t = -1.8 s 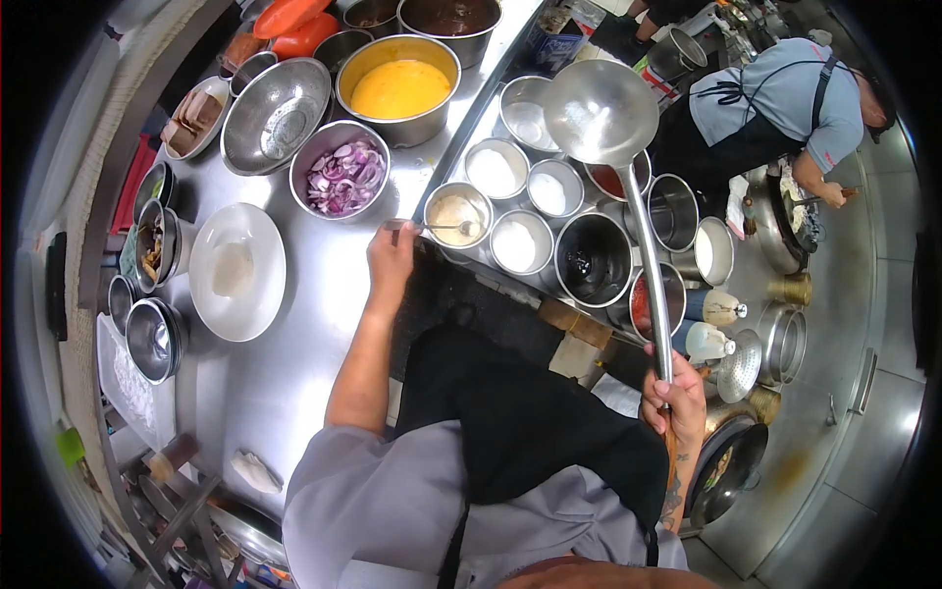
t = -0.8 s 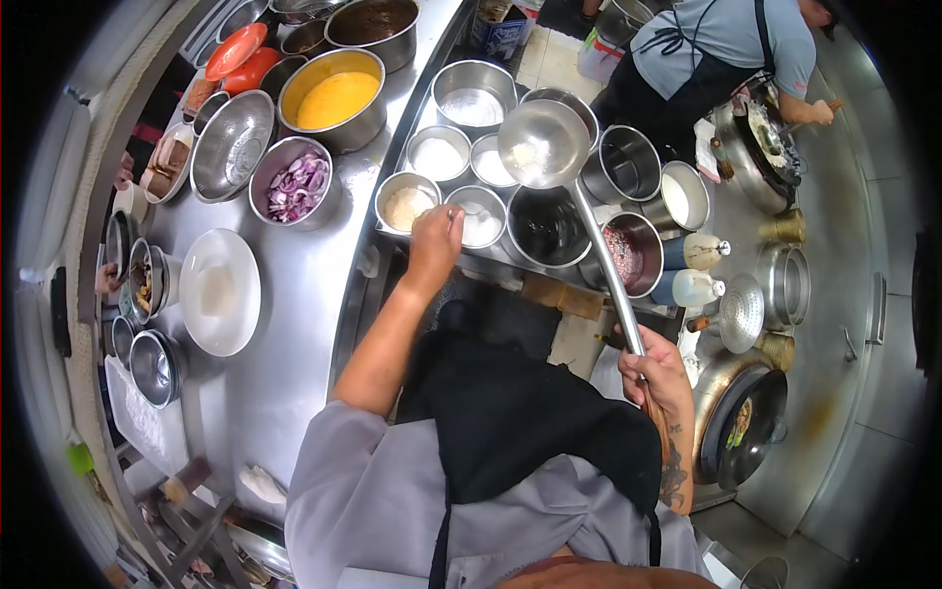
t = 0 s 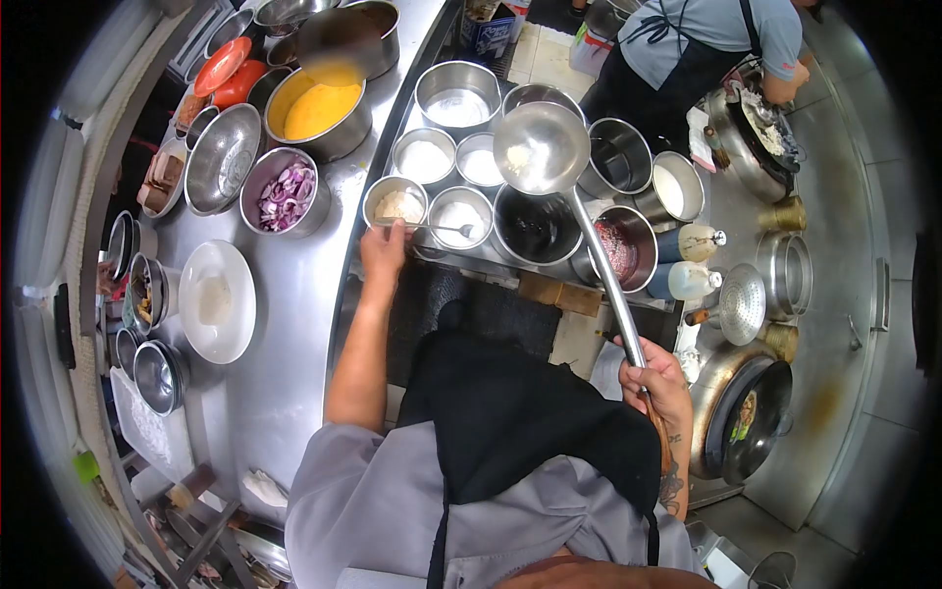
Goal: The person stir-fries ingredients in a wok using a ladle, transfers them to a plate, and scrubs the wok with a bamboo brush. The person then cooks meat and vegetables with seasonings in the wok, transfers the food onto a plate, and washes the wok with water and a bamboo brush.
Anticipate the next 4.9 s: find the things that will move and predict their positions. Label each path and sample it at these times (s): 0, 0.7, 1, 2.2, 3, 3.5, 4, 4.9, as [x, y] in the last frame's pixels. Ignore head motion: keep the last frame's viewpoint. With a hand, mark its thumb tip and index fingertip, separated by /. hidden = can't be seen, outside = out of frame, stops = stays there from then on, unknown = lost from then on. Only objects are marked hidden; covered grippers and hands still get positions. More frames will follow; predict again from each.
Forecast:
long steel ladle with wooden handle: [590, 233] [594, 280] [585, 277] [599, 327] [749, 480] [748, 476] [748, 468] [753, 467]
left hand: [401, 220]/[403, 223] [415, 225]/[411, 227] [410, 224]/[408, 226] [412, 256]/[412, 242] [599, 464]/[603, 457] [596, 477]/[600, 476] [705, 485]/[709, 482] [736, 456]/[735, 451]
right hand: [631, 372]/[617, 342] [614, 388]/[609, 360] [599, 381]/[597, 353] [611, 401]/[598, 384] [727, 496]/[729, 489] [733, 485]/[729, 485] stops

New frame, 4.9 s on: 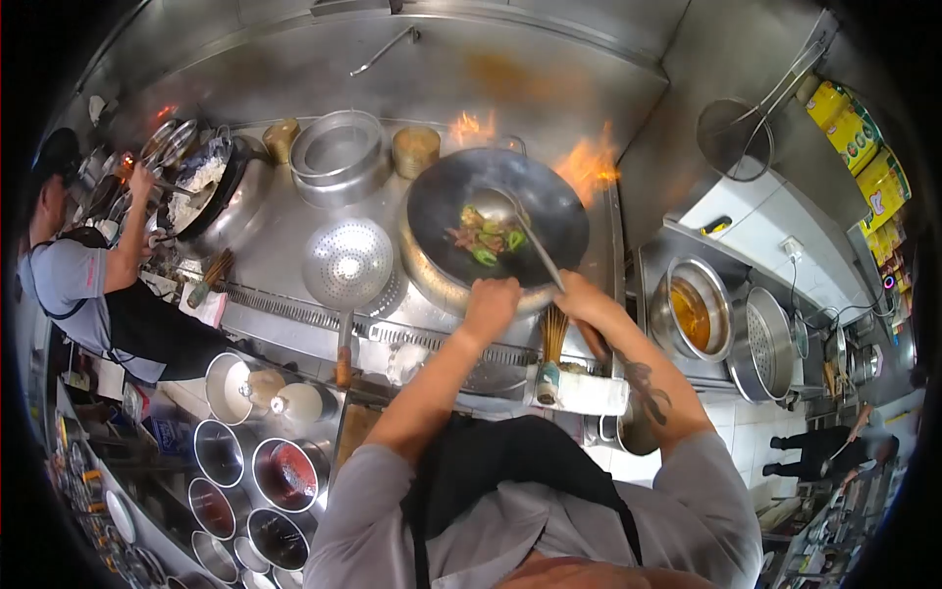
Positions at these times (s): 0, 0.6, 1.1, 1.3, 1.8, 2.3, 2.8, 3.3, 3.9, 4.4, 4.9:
long steel ladle with wooden handle: [540, 252] [559, 237] [545, 263] [549, 255] [566, 237] [574, 242] [285, 406] [251, 476] [242, 478] [236, 479] [231, 476]
left hand: [519, 290]/[511, 292] [516, 292]/[508, 294] [520, 289]/[510, 291] [524, 295]/[515, 295] [524, 293]/[515, 293] [526, 305]/[518, 289] [374, 500]/[362, 488] [320, 575]/[303, 568] [290, 566]/[271, 559] [290, 569]/[271, 561] [302, 541]/[279, 528]
right hand: [560, 294]/[560, 291] [572, 276]/[574, 278] [576, 278]/[565, 282] [560, 290]/[559, 291] [584, 289]/[588, 269] [585, 286]/[584, 274] [367, 431]/[345, 412] [287, 486]/[276, 479] [276, 488]/[269, 484] [273, 489]/[265, 484] [275, 494]/[261, 479]

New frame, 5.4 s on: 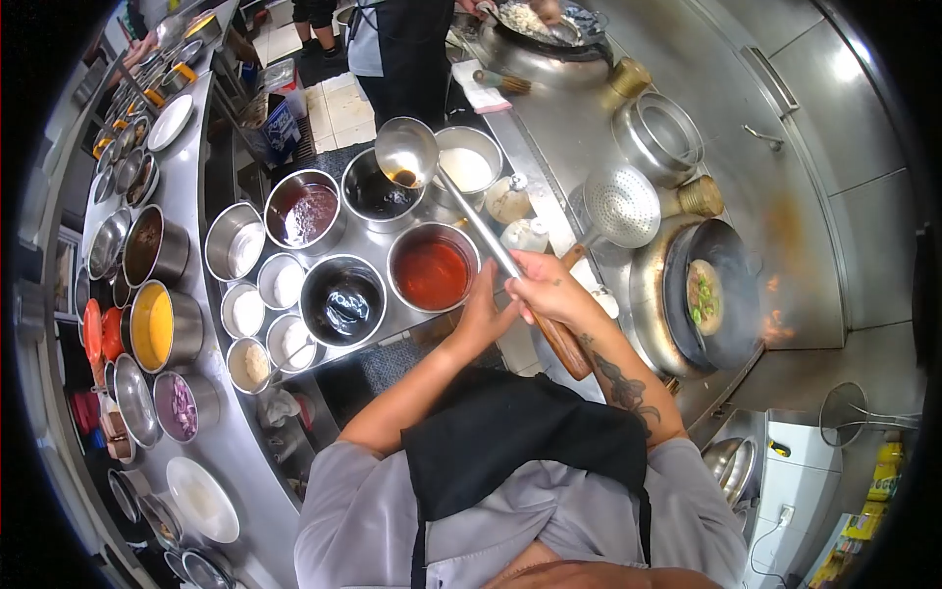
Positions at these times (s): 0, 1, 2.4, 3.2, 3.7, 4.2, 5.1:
long steel ladle with wooden handle: [478, 225] [738, 341] [746, 362] [739, 349] [743, 357] [741, 368] [724, 351]
squeeze bottle of pale liquid: [525, 239] [521, 234] [732, 259] [532, 232] [508, 246] stops
squeeze bottle of dark sauce: [505, 202] [505, 202] [505, 202] [505, 202] [500, 197] [517, 194] [588, 143]
left hand: [519, 302]/[499, 260] [545, 252]/[511, 222] [723, 283]/[737, 249] [561, 258]/[537, 221] [510, 220]/[480, 194] [529, 209]/[495, 183] [587, 161]/[562, 113]
right hand: [510, 283]/[495, 273] [718, 378]/[720, 362] [721, 399]/[735, 386] [721, 392]/[727, 376] [724, 393]/[729, 380] [726, 392]/[725, 390] [705, 379]/[708, 373]

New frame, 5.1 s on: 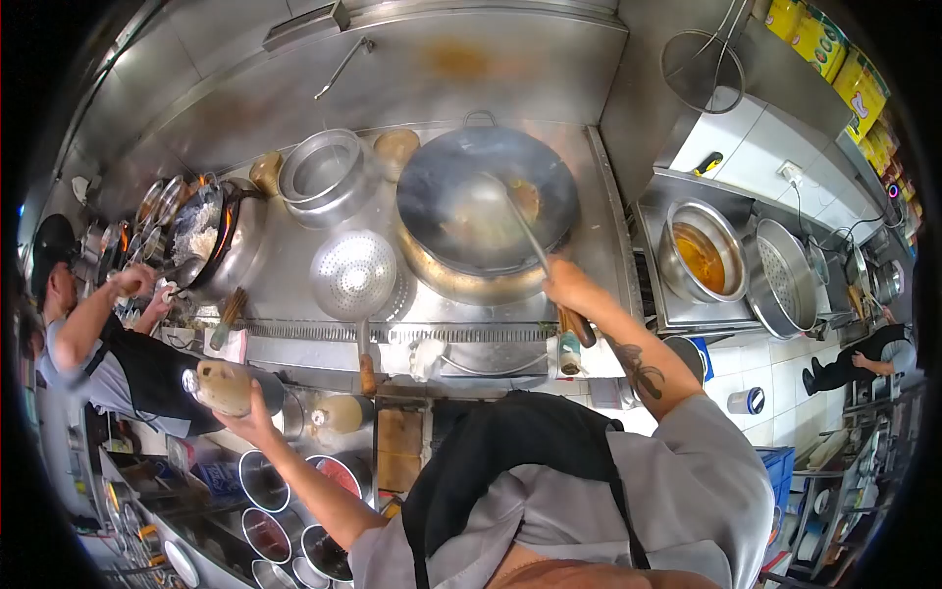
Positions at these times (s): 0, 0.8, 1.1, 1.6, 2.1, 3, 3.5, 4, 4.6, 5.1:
long steel ladle with wooden handle: [530, 239] [557, 237] [557, 232] [547, 216] [544, 233] [527, 218] [555, 238] [581, 213] [574, 227] [407, 270]
squeeze bottle of dark sauce: [233, 389] [397, 213] [424, 208] [410, 213] [242, 371] [296, 406] stops
left hand: [252, 382]/[214, 387] [399, 248]/[371, 212] [413, 241]/[398, 196] [424, 224]/[386, 206] [260, 364]/[231, 364] [315, 406]/[287, 402] [378, 384]/[377, 373] [533, 267]/[524, 272] [531, 269]/[523, 263] [227, 387]/[211, 377]
right hand: [547, 281]/[547, 269] [571, 290]/[569, 275] [581, 281]/[570, 274] [579, 276]/[576, 244] [580, 278]/[567, 256] [539, 252]/[543, 249] [579, 278]/[574, 271] [607, 285]/[612, 259] [594, 287]/[598, 267] [468, 310]/[452, 306]

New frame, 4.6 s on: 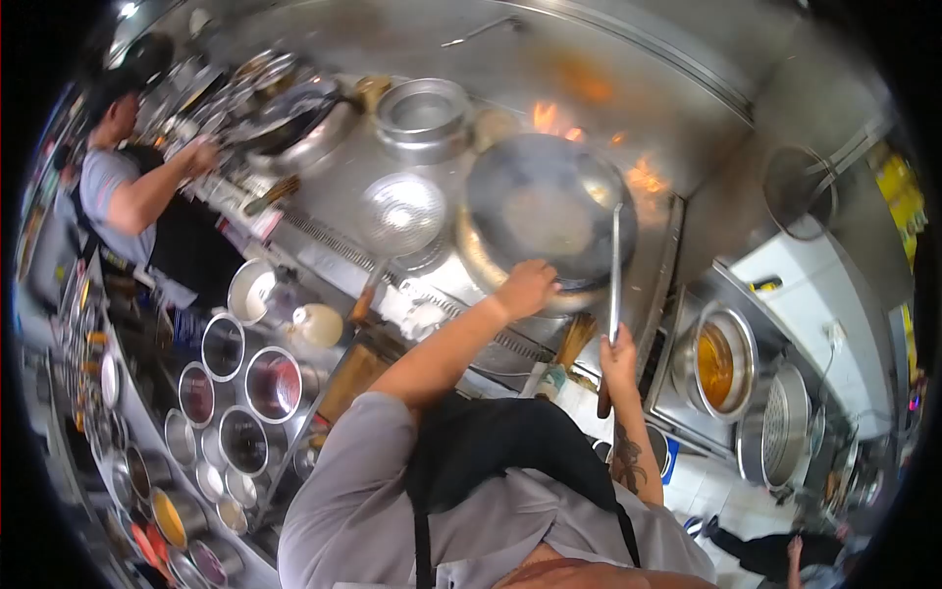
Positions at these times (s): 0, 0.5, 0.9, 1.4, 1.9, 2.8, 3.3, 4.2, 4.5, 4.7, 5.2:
long steel ladle with wooden handle: [615, 272] [446, 227] [320, 276] [297, 277] [296, 276] [298, 280] [298, 279] [445, 260] [580, 254] [598, 259] [561, 242]
left hand: [557, 289]/[552, 280] [237, 244]/[228, 229] [277, 306]/[264, 292] [276, 304]/[264, 295] [276, 295]/[271, 296] [275, 310]/[271, 306] [274, 301]/[271, 301] [378, 192]/[381, 178] [408, 240]/[403, 220] [410, 269]/[402, 242] [431, 333]/[422, 298]
right hand: [604, 336]/[618, 320] [479, 290]/[468, 280] [346, 305]/[343, 301] [319, 309]/[318, 306] [318, 306]/[316, 305] [318, 309]/[314, 306] [320, 309]/[314, 307] [473, 294]/[456, 291] [577, 298]/[576, 300] [590, 294]/[588, 297] [554, 281]/[556, 283]

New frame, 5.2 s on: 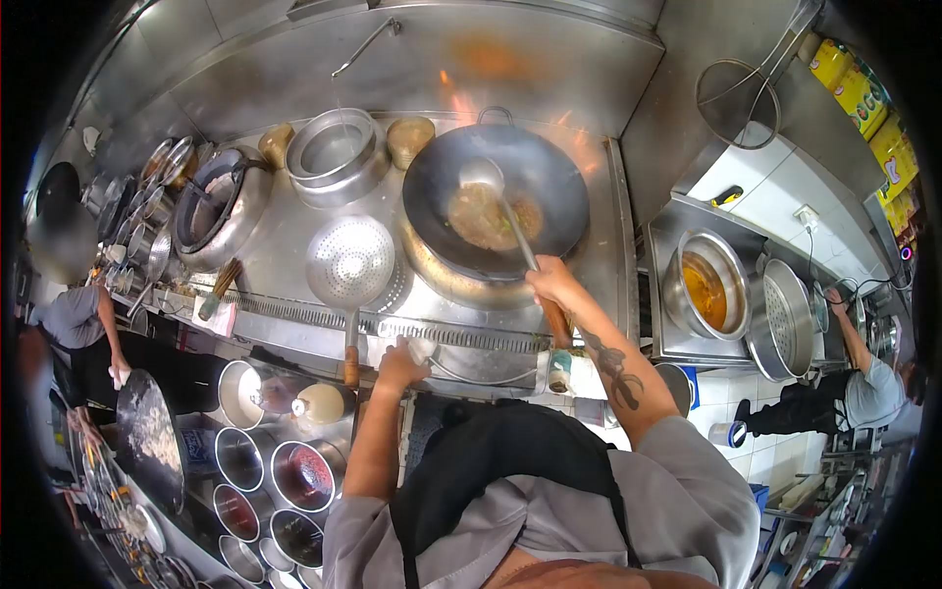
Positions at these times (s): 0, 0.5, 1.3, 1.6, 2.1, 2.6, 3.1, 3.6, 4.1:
long steel ladle with wooden handle: [520, 236] [524, 250] [535, 258] [544, 267] [554, 270] [559, 263] [561, 254] [569, 281] [581, 258]
black wok: [495, 202] [495, 202] [496, 201] [495, 224] [501, 226] [500, 213] [503, 214] [499, 211] [501, 236]
white cloth: [417, 350] [416, 315] [484, 273] [492, 295] [494, 303] [484, 289] [483, 302] [479, 287] [482, 335]
left hand: [427, 368]/[404, 337] [420, 307]/[431, 305] [494, 262]/[496, 264] [502, 275]/[508, 276] [504, 277]/[508, 276] [503, 287]/[502, 283] [493, 299]/[497, 300] [490, 283]/[494, 284] [497, 326]/[500, 322]
right hand: [528, 276]/[530, 277] [539, 297]/[536, 288] [570, 313]/[567, 293] [597, 326]/[588, 293] [617, 318]/[601, 293] [620, 312]/[604, 279] [605, 300]/[596, 275] [630, 341]/[617, 312] [641, 316]/[631, 282]

